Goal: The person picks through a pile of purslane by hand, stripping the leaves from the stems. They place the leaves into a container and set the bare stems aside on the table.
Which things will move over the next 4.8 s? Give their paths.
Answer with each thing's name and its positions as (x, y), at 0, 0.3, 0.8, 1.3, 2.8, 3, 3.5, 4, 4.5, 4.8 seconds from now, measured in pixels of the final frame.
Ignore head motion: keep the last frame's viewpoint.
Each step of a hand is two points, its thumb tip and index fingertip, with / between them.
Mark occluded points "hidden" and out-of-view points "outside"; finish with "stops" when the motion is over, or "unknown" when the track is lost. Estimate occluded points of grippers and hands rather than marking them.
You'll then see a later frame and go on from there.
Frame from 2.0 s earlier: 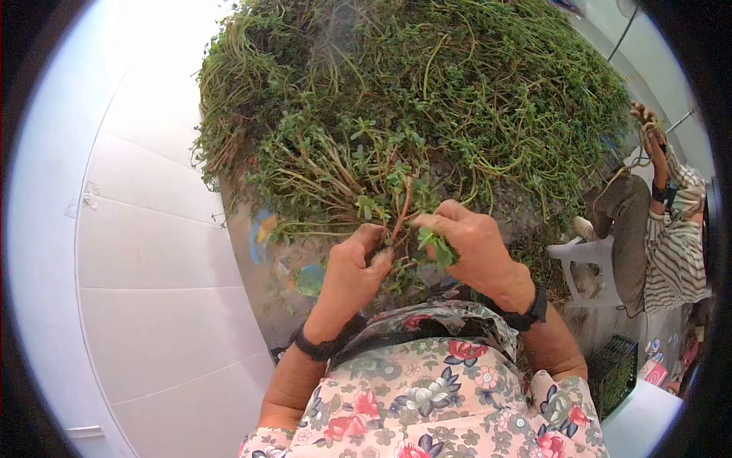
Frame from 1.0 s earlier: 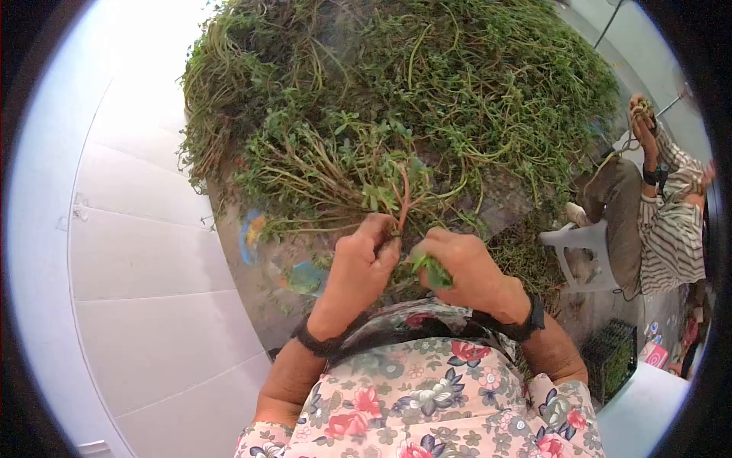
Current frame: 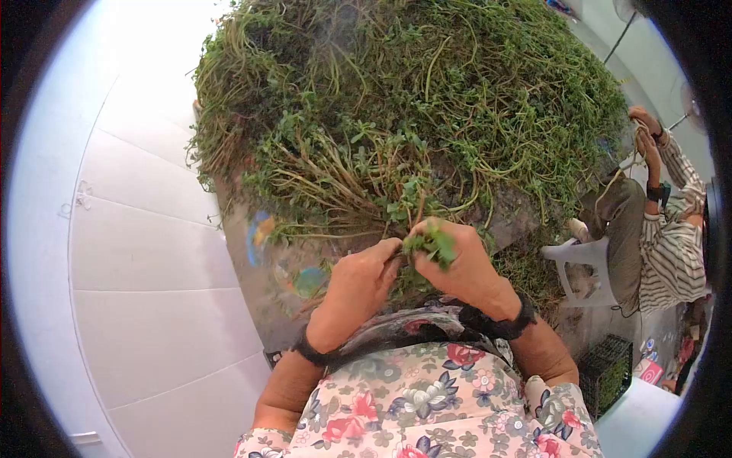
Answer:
reddish branched purslane stem: (407, 238) (410, 235) (400, 238) (394, 246) (379, 243) (372, 252) (371, 226) (253, 200) (340, 217) (350, 193)
handful of purslane leaves: (431, 244) (451, 225) (446, 224) (484, 189) (447, 225) (426, 245) (467, 174) (477, 207) (391, 233) (412, 208)
left hand: (396, 261)/(399, 245) (404, 252)/(409, 233) (386, 257)/(387, 240) (380, 262)/(386, 245) (355, 264)/(360, 244) (342, 264)/(351, 249) (355, 249)/(359, 229) (275, 201)/(282, 193) (307, 207)/(311, 189) (376, 254)/(375, 229)
right hand: (416, 255)/(415, 236) (426, 236)/(429, 222) (436, 232)/(433, 211) (461, 202)/(457, 189) (439, 220)/(419, 192) (434, 244)/(418, 228) (461, 194)/(459, 161) (471, 217)/(470, 171) (383, 243)/(380, 222) (385, 234)/(383, 223)

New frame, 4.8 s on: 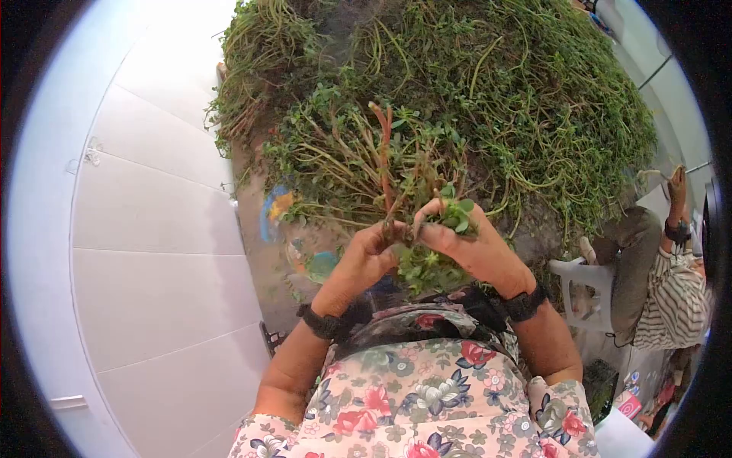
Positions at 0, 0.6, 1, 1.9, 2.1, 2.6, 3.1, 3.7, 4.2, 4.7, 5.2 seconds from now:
reddish branched purslane stem: (387, 183) (422, 178) (427, 175) (410, 157) (413, 156) (417, 153) (434, 161) (448, 162) (444, 165) (447, 180) (437, 175)
handful of purslane leaves: (455, 213) (529, 177) (474, 213) (526, 192) (492, 213) (530, 185) (544, 167) (516, 197) (514, 215) (540, 189) (544, 184)
left hand: (403, 250)/(404, 223) (403, 238)/(404, 228) (400, 238)/(409, 220) (394, 225)/(393, 219) (400, 224)/(399, 218) (384, 233)/(392, 219) (394, 233)/(398, 216) (408, 236)/(410, 215) (407, 235)/(410, 212) (407, 248)/(410, 225) (399, 241)/(396, 222)
right hand: (424, 236)/(420, 222) (527, 178)/(521, 153) (446, 216)/(446, 198) (525, 182)/(523, 164) (473, 207)/(463, 183) (513, 175)/(508, 160) (532, 169)/(538, 144) (503, 187)/(502, 156) (489, 212)/(480, 202) (510, 181)/(503, 167) (534, 181)/(541, 154)

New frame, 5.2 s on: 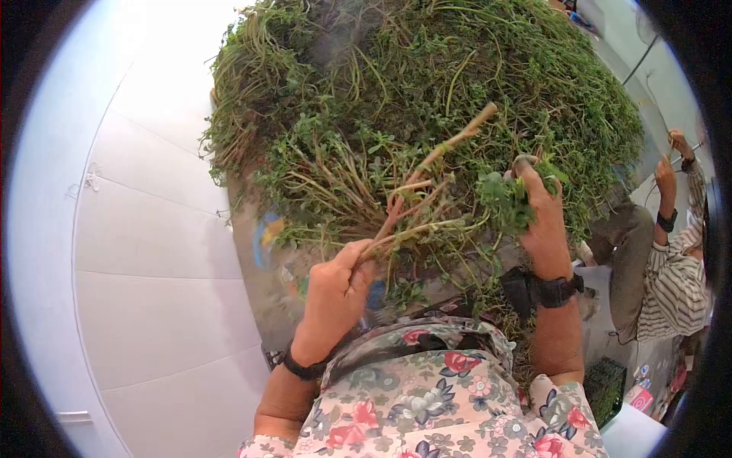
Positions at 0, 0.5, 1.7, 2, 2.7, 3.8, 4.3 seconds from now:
reddish branched purslane stem: (407, 197) (404, 185) (399, 187) (390, 180) (398, 186) (247, 173) (278, 182)
handful of purslane leaves: (517, 195) (439, 235) (438, 228) (464, 208) (462, 216) (429, 222) (431, 221)
left hand: (374, 261)/(372, 243) (376, 255)/(380, 241) (374, 251)/(378, 238) (365, 249)/(368, 238) (369, 251)/(375, 232) (274, 256)/(293, 241) (287, 254)/(318, 254)
right hand: (507, 192)/(512, 165) (409, 248)/(407, 233) (412, 227)/(411, 207) (448, 217)/(447, 191) (429, 228)/(424, 216) (394, 237)/(390, 220) (406, 225)/(405, 211)

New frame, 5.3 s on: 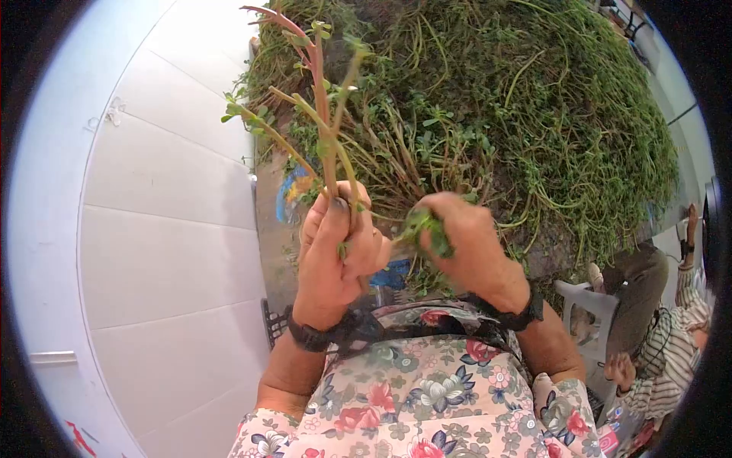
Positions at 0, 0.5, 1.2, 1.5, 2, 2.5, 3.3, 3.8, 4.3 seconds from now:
reddish branched purslane stem: (324, 132) (334, 158) (420, 170) (363, 180) (367, 181) (214, 274) hidden hidden hidden
handful of purslane leaves: (429, 231) (444, 218) (453, 212) (417, 244) (435, 233) (394, 254) (334, 265) (316, 255) (241, 252)
left hand: (328, 197)/(363, 198) (340, 184)/(365, 171) (339, 204)/(352, 193) (385, 227)/(398, 223) (370, 226)/(384, 217) (227, 277)/(234, 268) (243, 295)/(261, 281) (304, 235)/(329, 225) (218, 234)/(235, 229)
right hand: (426, 228)/(422, 206) (414, 235)/(408, 228) (432, 220)/(428, 211) (403, 258)/(392, 244) (416, 242)/(412, 234) (375, 260)/(384, 253) (316, 275)/(322, 275) (320, 265)/(300, 234) (371, 257)/(366, 216)

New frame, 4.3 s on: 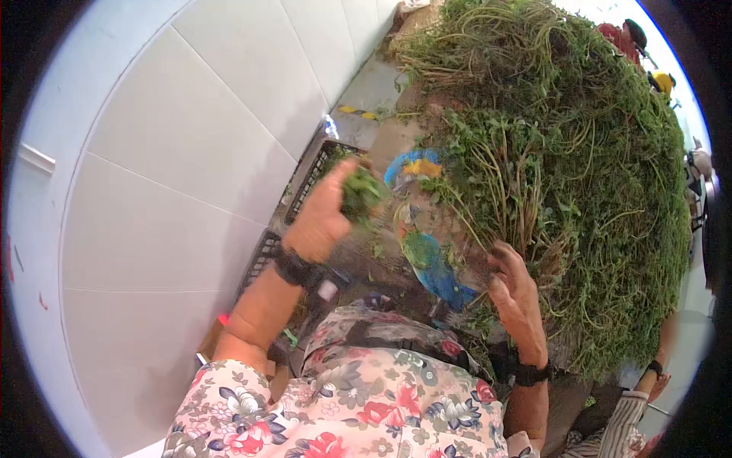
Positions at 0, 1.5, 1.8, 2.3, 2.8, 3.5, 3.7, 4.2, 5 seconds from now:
bunch of leafy purslane sprigs: hidden (543, 201) (534, 198) (517, 204) (514, 161) (544, 194) (528, 182) (503, 178) (514, 182)
left hand: (351, 161)/(371, 170) (480, 276)/(481, 274) (528, 244)/(531, 245) (521, 244)/(524, 249) (504, 195)/(509, 194) (537, 217)/(543, 219) (532, 205)/(537, 208) (528, 216)/(529, 216) (505, 206)/(508, 210)
right hand: (492, 284)/(498, 247) (536, 261)/(546, 249) (523, 283)/(529, 270) (536, 273)/(538, 261) (538, 249)/(548, 244) (536, 272)/(545, 253) (533, 270)/(540, 253) (545, 249)/(547, 242) (539, 254)/(543, 239)

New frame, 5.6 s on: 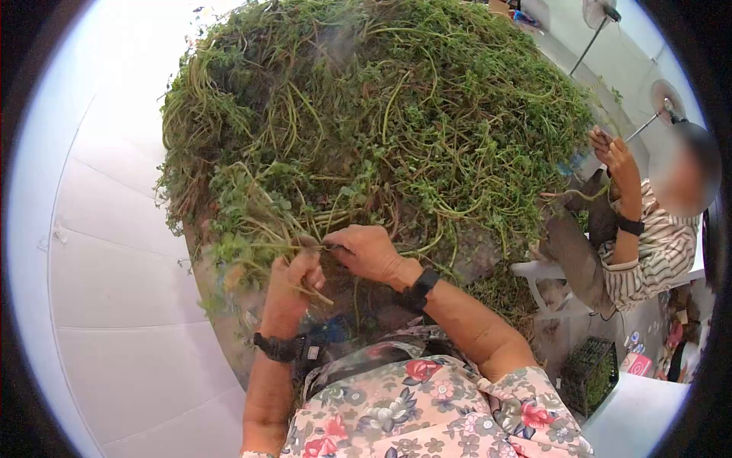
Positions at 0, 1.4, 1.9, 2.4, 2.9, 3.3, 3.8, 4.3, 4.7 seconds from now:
bunch of leafy purslane sprigs: (261, 235) (233, 284) (258, 241) (261, 243) (268, 243) (249, 262) (254, 232) (253, 252) (208, 268)
left hand: (308, 254)/(312, 246) (267, 277)/(277, 274) (301, 244)/(311, 235) (306, 251)/(314, 248) (315, 262)/(327, 265) (286, 260)/(296, 255) (298, 236)/(307, 232) (321, 259)/(334, 262) (243, 267)/(255, 265)
right hand: (337, 252)/(329, 238) (334, 244)/(333, 221) (357, 252)/(347, 220) (357, 260)/(348, 228) (358, 231)/(359, 210) (345, 251)/(348, 229) (352, 264)/(345, 245) (350, 232)/(350, 215) (353, 214)/(353, 201)

